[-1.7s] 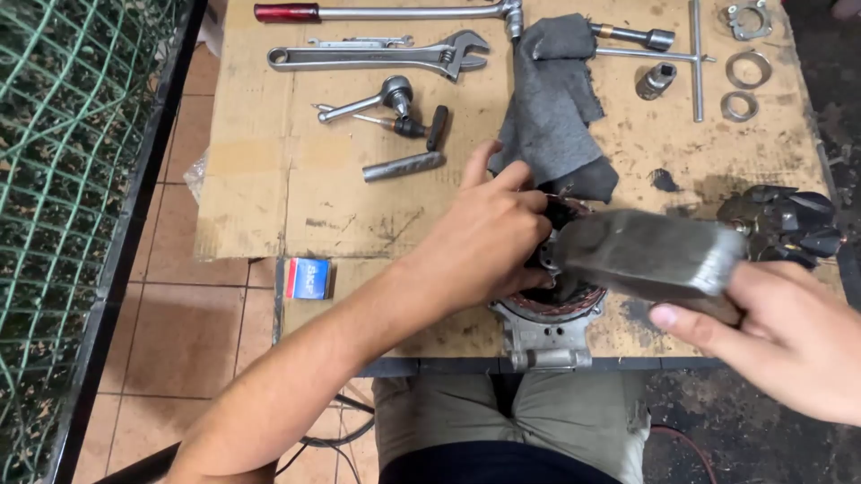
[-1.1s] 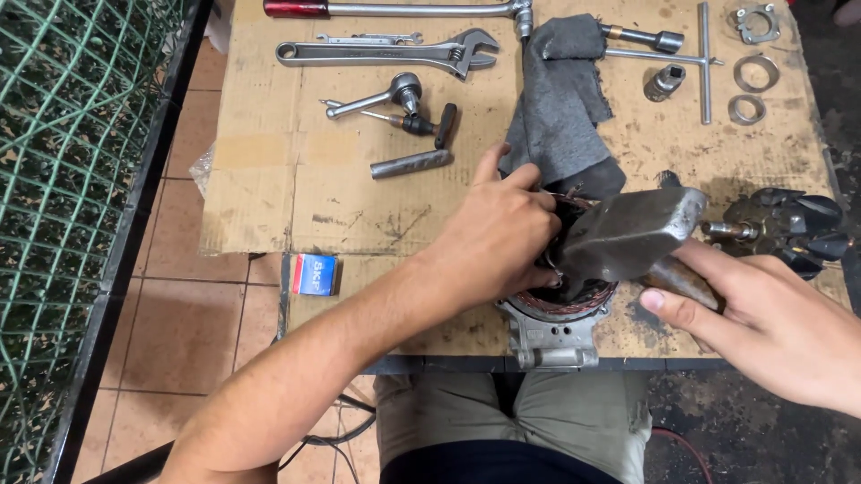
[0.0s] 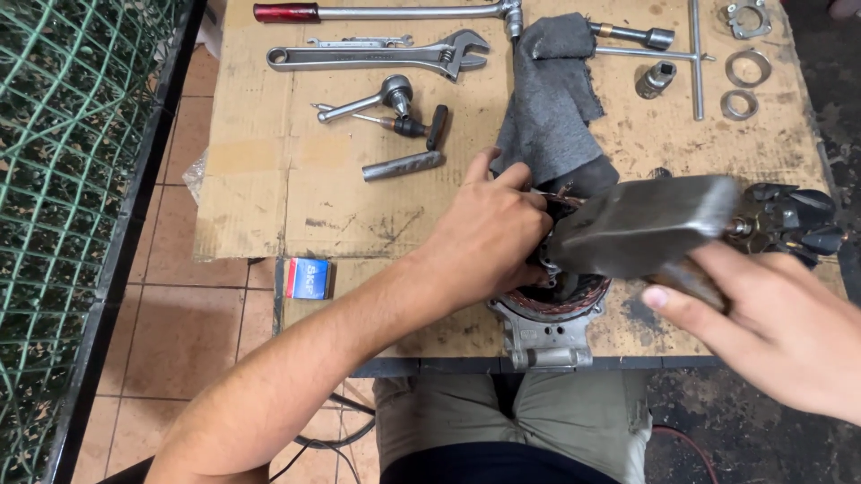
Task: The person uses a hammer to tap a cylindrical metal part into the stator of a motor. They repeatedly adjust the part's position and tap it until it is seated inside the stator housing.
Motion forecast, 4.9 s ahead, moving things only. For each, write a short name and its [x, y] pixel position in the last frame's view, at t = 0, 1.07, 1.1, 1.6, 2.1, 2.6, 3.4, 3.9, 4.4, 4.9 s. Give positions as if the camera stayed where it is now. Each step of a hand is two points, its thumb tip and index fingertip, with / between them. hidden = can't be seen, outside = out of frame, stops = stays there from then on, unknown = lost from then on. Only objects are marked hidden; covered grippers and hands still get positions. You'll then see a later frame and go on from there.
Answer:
steel hammer with wooden handle: [652, 238] [622, 242] [623, 241] [672, 227] [620, 241] [760, 258] [655, 216] stops
metal cylinder driver with holes: [546, 253] [544, 252] [544, 252] [549, 253] [545, 252] [557, 252] [447, 267] [460, 274] stops
round ball bearing: hidden hidden hidden hidden hidden hidden [544, 257] [574, 246] [608, 234] [536, 265]
left hand: [540, 286]/[528, 244] [535, 282]/[530, 244] [535, 283]/[530, 243] [537, 284]/[527, 244] [536, 282]/[527, 245] [537, 274]/[538, 255] [460, 287]/[445, 246] [465, 291]/[456, 256] stops
right hand: [661, 300]/[665, 283] [640, 301]/[647, 287] [639, 301]/[647, 287] [672, 297]/[672, 255] [645, 302]/[638, 274] [740, 316]/[744, 272] [670, 311]/[679, 257] [588, 269]/[540, 258] [632, 262]/[592, 209] [576, 255]/[545, 260]

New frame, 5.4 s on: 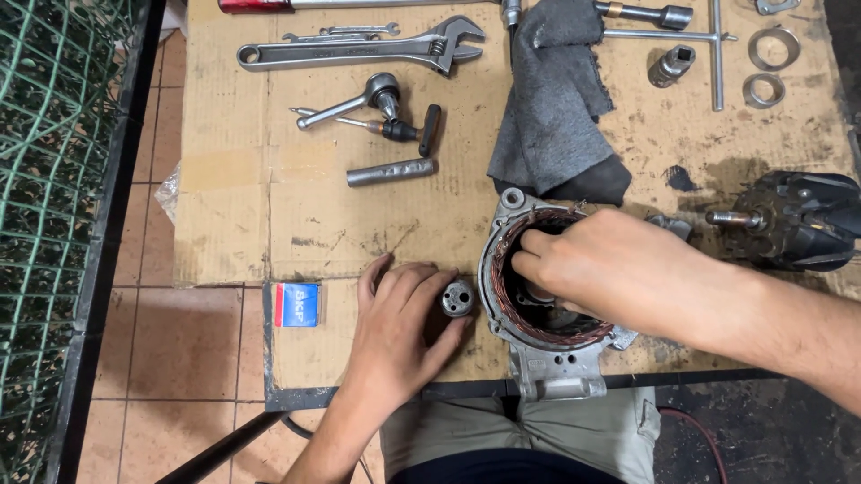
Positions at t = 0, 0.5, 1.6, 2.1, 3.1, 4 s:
steel hammer with wooden handle: [667, 229] hidden [650, 278] [652, 279] [793, 272] [683, 218]
metal cylinder driver with holes: [456, 298] [515, 314] [564, 274] [562, 273] [554, 267] [544, 288]
left hand: [465, 318]/[453, 273] [523, 342]/[516, 280] [533, 272]/[537, 285] [537, 268]/[538, 281] [553, 302]/[516, 269] [558, 362]/[470, 230]
right hand: [580, 276]/[540, 274] [640, 321]/[608, 250] [688, 335]/[687, 266] [682, 329]/[686, 267] [782, 323]/[780, 271] [707, 287]/[703, 255]

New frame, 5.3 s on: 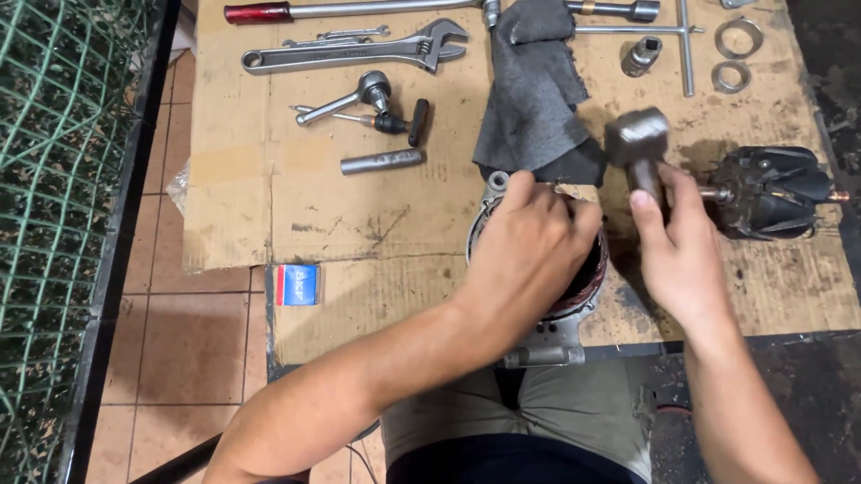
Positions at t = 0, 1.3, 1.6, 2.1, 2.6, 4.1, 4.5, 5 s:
steel hammer with wooden handle: [640, 155] [597, 140] stops
metal cylinder driver with holes: hidden [433, 264] [437, 264] [439, 265] [439, 265] hidden hidden [537, 253]
left hand: [571, 228]/[566, 221] [454, 285]/[425, 243] [456, 281]/[433, 241] [453, 285]/[438, 239] [452, 286]/[439, 241] [511, 257]/[542, 247] [555, 259]/[555, 261] [543, 287]/[524, 249]
right hand: [641, 195]/[655, 168] [587, 239]/[530, 244] [582, 245]/[545, 258] [561, 277]/[535, 262] [561, 276]/[532, 261] [607, 226]/[639, 165] [590, 208]/[635, 143] [588, 190]/[628, 146]

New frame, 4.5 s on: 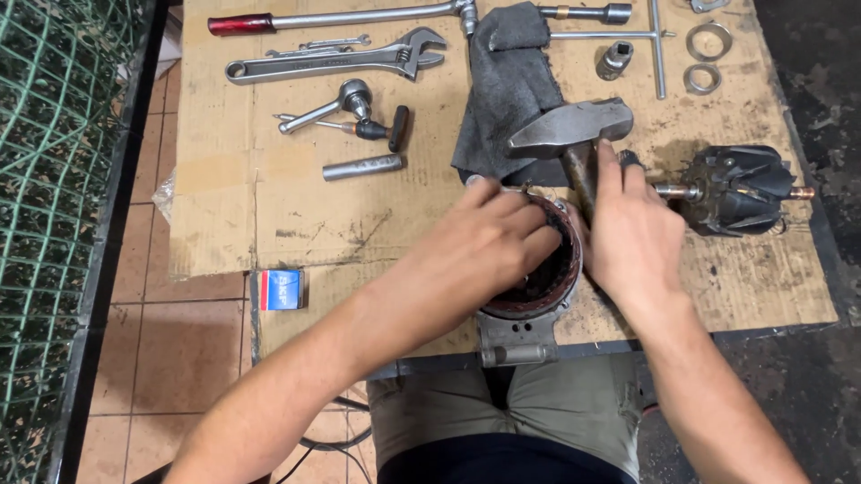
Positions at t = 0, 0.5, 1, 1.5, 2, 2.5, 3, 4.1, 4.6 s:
steel hammer with wooden handle: [576, 141] [574, 137] [572, 133] [572, 133] [572, 133] [572, 133] [572, 133] [575, 136] [594, 143]
metal cylinder driver with holes: hidden [509, 256] [525, 236] [475, 212] [437, 209] [449, 220] [518, 246] [509, 243] [497, 258]
left hand: [530, 256]/[530, 258] [521, 284]/[501, 248] [512, 259]/[522, 253] [489, 260]/[489, 202] [457, 264]/[459, 209] [468, 271]/[470, 214] [484, 258]/[536, 230] [517, 278]/[496, 238] [521, 273]/[501, 234]
right hand: [569, 206]/[610, 142] [566, 189]/[604, 145] [595, 221]/[604, 170] [538, 294]/[536, 277] [510, 268]/[483, 249] [493, 277]/[493, 260] [629, 268]/[616, 226] [569, 194]/[604, 143] [607, 213]/[625, 147]

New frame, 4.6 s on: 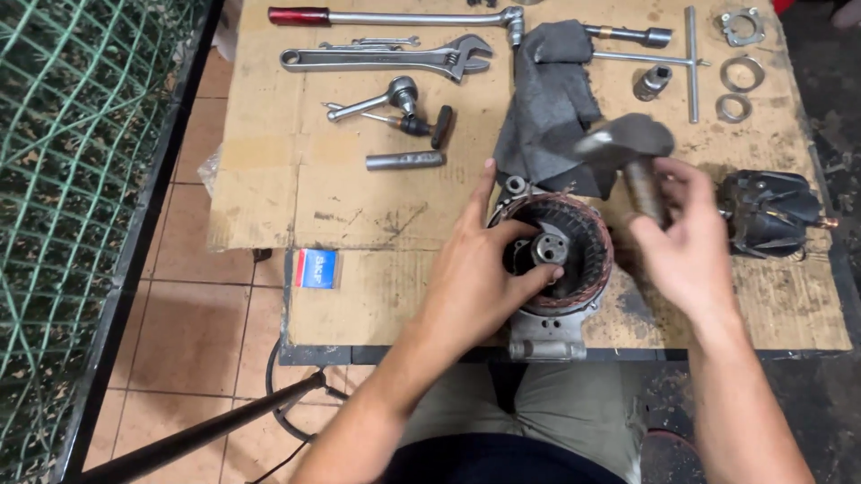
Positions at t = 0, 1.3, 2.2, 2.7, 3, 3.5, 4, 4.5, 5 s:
steel hammer with wooden handle: [632, 157] [646, 238] [725, 187] [659, 224] [708, 171] [592, 130] stops
round ball bearing: hidden [537, 268] [537, 268] [537, 268] [537, 268] hidden hidden hidden [577, 246]
left hand: [552, 274]/[535, 236] [549, 331]/[517, 216] [545, 321]/[494, 202] [541, 314]/[502, 208] [546, 319]/[505, 207] [577, 257]/[568, 264] [560, 270]/[551, 260] [565, 256]/[566, 249] [547, 252]/[567, 211]
right hand: [636, 226]/[658, 165] [666, 306]/[661, 265] [728, 269]/[727, 198] [673, 281]/[664, 243] [698, 231]/[718, 192] [594, 176]/[612, 139] [665, 228]/[667, 193] [642, 256]/[645, 213] [578, 282]/[553, 218]

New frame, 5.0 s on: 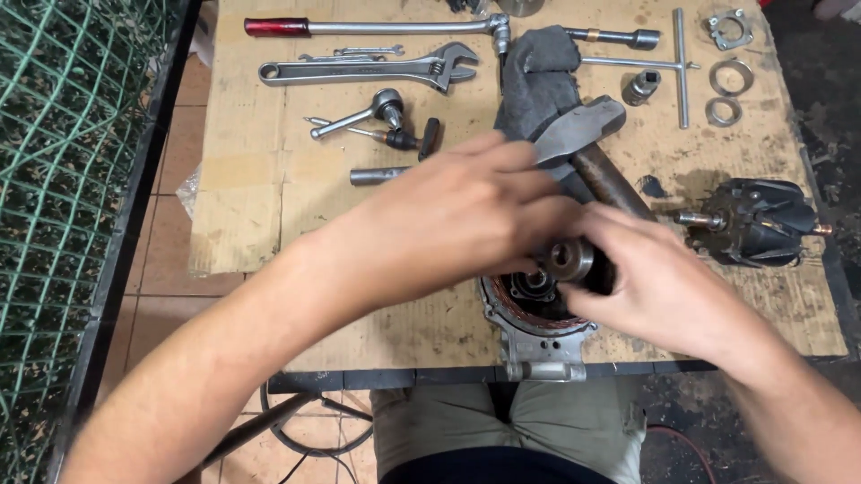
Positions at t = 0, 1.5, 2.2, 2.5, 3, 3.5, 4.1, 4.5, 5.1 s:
metal cylinder driver with holes: hidden [435, 281] [438, 284] [439, 284] [474, 288] [584, 270] [537, 277] stops
round ball bearing: [568, 258] [530, 286] [533, 281] [535, 278] [539, 273] hidden hidden hidden hidden
left hand: [536, 269]/[557, 227] [447, 315]/[448, 248] [450, 318]/[451, 250] [450, 317]/[451, 249] [483, 346]/[487, 257] [587, 315]/[588, 227] [500, 336]/[462, 242] [499, 334]/[468, 244] [498, 332]/[469, 245]
right hand: [570, 295]/[543, 229] [561, 274]/[536, 276] [547, 271]/[532, 275] [546, 269]/[531, 275] [555, 303]/[526, 241] [615, 278]/[560, 221] [571, 312]/[525, 267] [574, 313]/[519, 265] [569, 313]/[516, 265]

